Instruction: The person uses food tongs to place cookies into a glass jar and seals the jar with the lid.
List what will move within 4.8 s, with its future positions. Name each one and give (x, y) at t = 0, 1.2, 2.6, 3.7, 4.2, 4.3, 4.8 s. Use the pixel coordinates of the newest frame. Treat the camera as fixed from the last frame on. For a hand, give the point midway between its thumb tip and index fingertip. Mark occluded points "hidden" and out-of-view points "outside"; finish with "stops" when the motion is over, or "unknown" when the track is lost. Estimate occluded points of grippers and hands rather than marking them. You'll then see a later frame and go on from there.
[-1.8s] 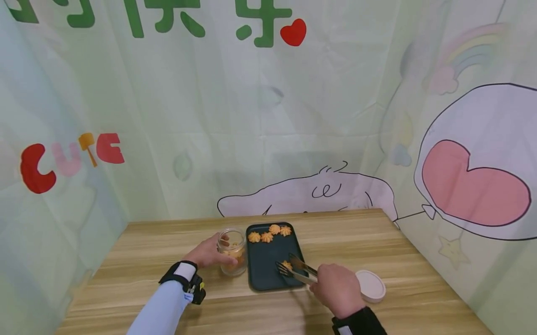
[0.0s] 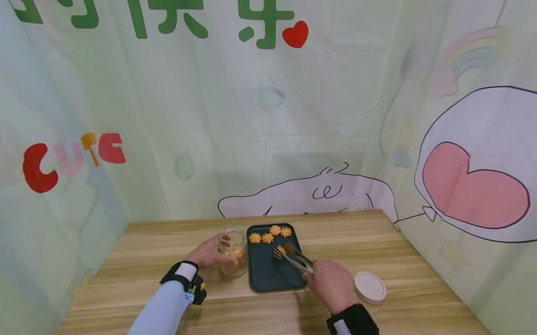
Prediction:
metal food tongs: (294, 259) (287, 241) (262, 232) (274, 231) (286, 226) (289, 225) (297, 231)
flower-shaped golden cookie: (281, 250) (273, 230) (243, 220) (230, 243) stops
right hand: (316, 277) (308, 260) (283, 246) (293, 244) (306, 243) (309, 242) (315, 245)

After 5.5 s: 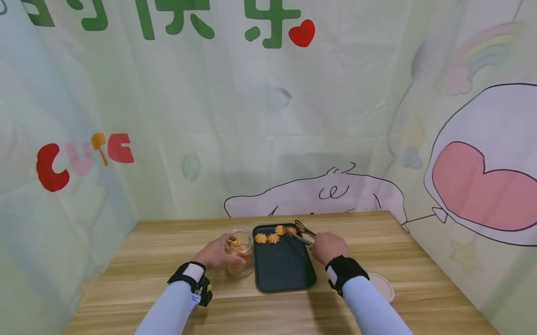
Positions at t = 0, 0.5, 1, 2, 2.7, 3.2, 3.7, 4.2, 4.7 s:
metal food tongs: (303, 234) (304, 235) (302, 239) (301, 247) (301, 248) (301, 246) (300, 242) (297, 237) (291, 231)
flower-shaped golden cookie: (291, 231) (291, 233) (293, 235) (294, 241) (294, 242) (293, 239) (290, 235) (286, 227) (280, 220)
right hand: (321, 249) (322, 251) (319, 255) (316, 265) (318, 267) (318, 264) (317, 261) (315, 256) (310, 251)

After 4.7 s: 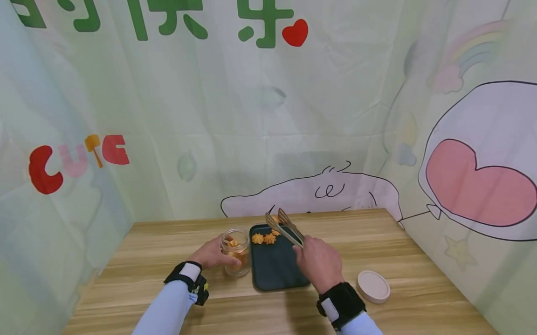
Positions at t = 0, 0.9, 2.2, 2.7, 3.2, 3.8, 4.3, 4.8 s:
metal food tongs: (287, 230) (271, 224) (269, 232) (276, 231) (281, 234) (278, 237) (285, 242) (284, 247)
flower-shaped golden cookie: (275, 219) (256, 210) hidden hidden hidden hidden hidden hidden
right hand: (305, 249) (292, 243) (290, 248) (295, 250) (299, 252) (296, 254) (302, 259) (301, 263)

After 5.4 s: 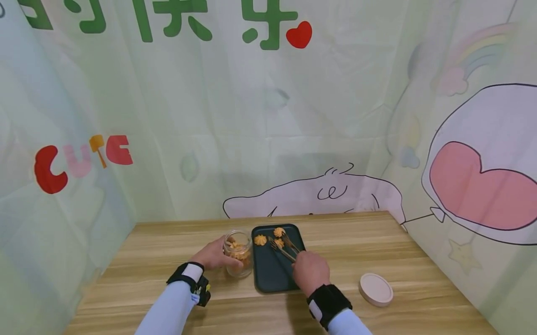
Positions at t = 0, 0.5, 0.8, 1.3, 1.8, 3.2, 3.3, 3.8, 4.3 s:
metal food tongs: (285, 248) (285, 248) (286, 248) (286, 246) (288, 244) (281, 229) (279, 229) (270, 227) (261, 231)
flower-shaped golden cookie: (279, 244) (279, 244) (279, 243) (278, 241) (279, 238) (270, 220) (268, 219) (256, 215) (246, 220)
right hand: (302, 265) (303, 266) (304, 266) (304, 264) (307, 262) (301, 247) (300, 246) (291, 243) (282, 244)

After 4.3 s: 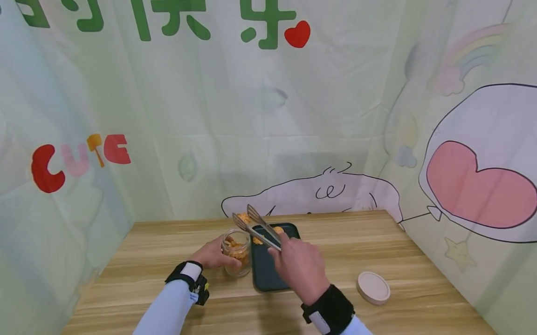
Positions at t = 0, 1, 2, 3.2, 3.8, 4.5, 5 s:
metal food tongs: (259, 230) (263, 229) (273, 232) (269, 241) (271, 244) (278, 246) (281, 244)
flower-shaped golden cookie: (258, 241) (258, 241) (258, 241) (260, 238) (264, 239) (268, 241) (271, 238)
right hand: (281, 242) (285, 242) (293, 250) (286, 257) (289, 259) (295, 262) (298, 261)

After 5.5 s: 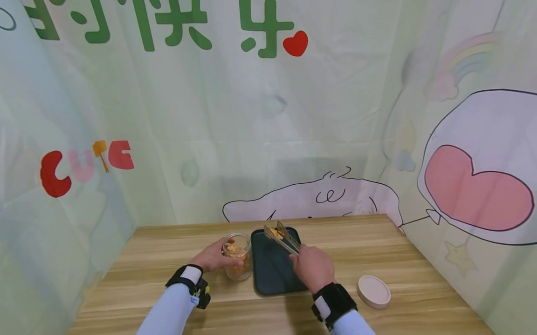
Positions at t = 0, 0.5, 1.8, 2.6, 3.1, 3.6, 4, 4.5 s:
metal food tongs: (284, 239) (280, 234) (258, 234) (261, 235) (267, 234) (279, 234) (286, 236) (288, 238)
flower-shaped golden cookie: (273, 232) (268, 223) (242, 224) (241, 245) stops
right hand: (303, 257) (299, 251) (280, 248) (282, 250) (287, 248) (299, 250) (304, 253) (305, 254)

